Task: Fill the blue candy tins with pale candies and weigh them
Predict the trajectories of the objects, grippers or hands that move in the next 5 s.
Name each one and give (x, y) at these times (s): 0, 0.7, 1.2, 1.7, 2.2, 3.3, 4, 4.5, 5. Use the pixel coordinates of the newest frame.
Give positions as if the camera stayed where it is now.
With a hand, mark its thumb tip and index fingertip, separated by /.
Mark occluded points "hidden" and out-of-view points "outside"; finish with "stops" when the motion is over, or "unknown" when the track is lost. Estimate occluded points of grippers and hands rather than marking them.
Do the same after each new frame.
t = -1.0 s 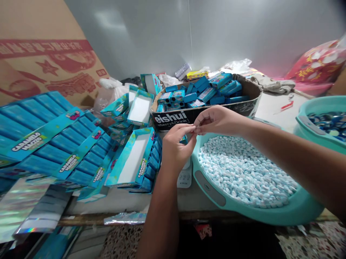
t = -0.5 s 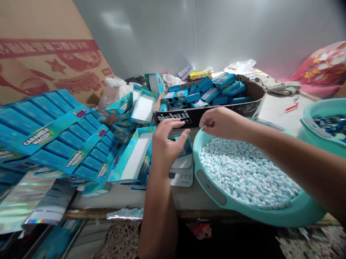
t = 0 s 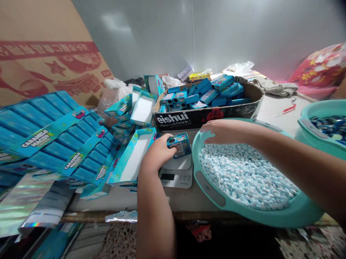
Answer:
blue candy tin: (179, 145) (204, 126) (205, 132) (202, 133) (201, 127) (204, 119) (216, 130) (208, 130) (174, 130)
left hand: (176, 147)/(177, 139) (194, 133)/(203, 124) (196, 122)/(211, 125) (197, 126)/(206, 124) (192, 121)/(210, 126) (208, 133)/(209, 126) (213, 137)/(210, 122) (210, 131)/(197, 116) (175, 126)/(172, 119)
right hand: (205, 141)/(201, 135) (208, 128)/(194, 119) (215, 130)/(202, 135) (211, 132)/(194, 131) (211, 126)/(193, 127) (214, 119)/(198, 115) (228, 133)/(206, 119) (213, 133)/(199, 118) (210, 146)/(207, 141)

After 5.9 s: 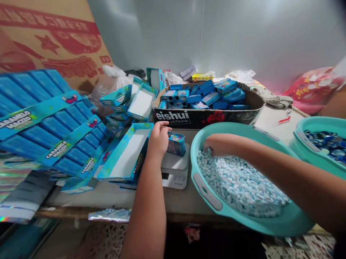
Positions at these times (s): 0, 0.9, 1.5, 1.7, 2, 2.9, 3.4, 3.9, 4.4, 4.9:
blue candy tin: (175, 144) (175, 144) (175, 144) (176, 143) (180, 129) (192, 127) (195, 130) (175, 135) (173, 145) (173, 145)
left hand: (166, 128)/(169, 123) (144, 121)/(148, 119) (183, 142)/(165, 125) (183, 149)/(166, 124) (183, 135)/(178, 125) (195, 137)/(208, 126) (196, 137)/(205, 128) (175, 128)/(169, 120) (166, 128)/(164, 117) (156, 124)/(153, 122)
right hand: (216, 148)/(208, 154) (217, 176)/(213, 168) (219, 148)/(214, 148) (213, 136)/(205, 134) (200, 122)/(196, 120) (203, 118)/(200, 125) (207, 113)/(196, 124) unknown

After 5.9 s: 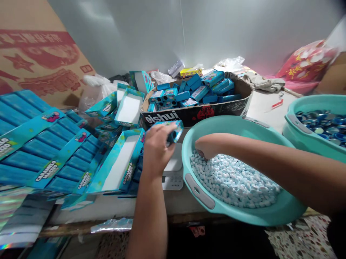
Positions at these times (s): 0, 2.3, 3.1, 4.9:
blue candy tin: (170, 132) (182, 136) (176, 131) (160, 152)
left hand: (175, 137)/(177, 124) (180, 131)/(179, 129) (170, 129)/(170, 127) (126, 131)/(129, 131)

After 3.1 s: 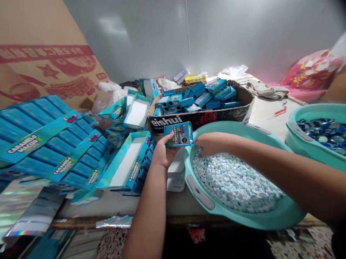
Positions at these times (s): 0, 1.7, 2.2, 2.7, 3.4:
blue candy tin: (179, 135) (164, 153) (164, 153) (166, 150) (183, 139)
left hand: (174, 132)/(174, 130) (135, 133)/(137, 133) (130, 135)/(134, 134) (168, 154)/(159, 135) (185, 146)/(192, 135)

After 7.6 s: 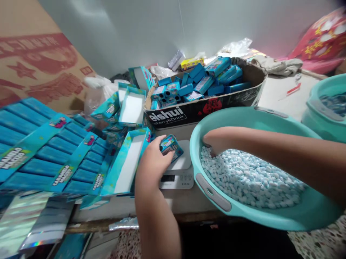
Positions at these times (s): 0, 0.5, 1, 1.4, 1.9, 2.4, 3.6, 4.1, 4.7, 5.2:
blue candy tin: (171, 148) (154, 152) (125, 131) (121, 121) (127, 128) (129, 128) (133, 128) stops
black cardboard box of blue tins: (204, 92) (204, 92) (204, 92) (204, 92) (204, 92) (204, 92) (204, 92) (204, 92) (194, 85) (191, 89)
left hand: (173, 149)/(166, 135) (152, 143)/(146, 125) (115, 121)/(110, 124) (91, 103)/(99, 115) unknown
right hand: (215, 157)/(212, 149) (215, 154)/(212, 149) (192, 122)/(194, 122) (123, 131)/(119, 122) (127, 136)/(129, 130) (126, 133)/(124, 114) (161, 97)/(157, 95) (184, 97)/(186, 94) (248, 61)/(256, 32) (241, 65)/(250, 59)

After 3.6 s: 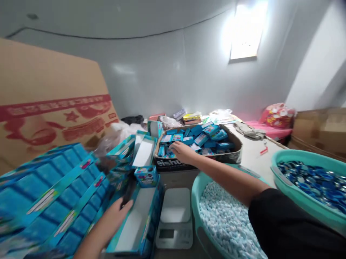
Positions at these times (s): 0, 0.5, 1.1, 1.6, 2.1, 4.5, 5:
black cardboard box of blue tins: (198, 147) (198, 147) (198, 147) (194, 144) (196, 139) (196, 133) (193, 137)
right hand: (173, 151)/(170, 149) (187, 149)/(189, 146) (230, 138)/(232, 123) (226, 134)/(231, 131) (224, 131)/(229, 129) (228, 141)/(233, 139) (228, 142)/(233, 142)

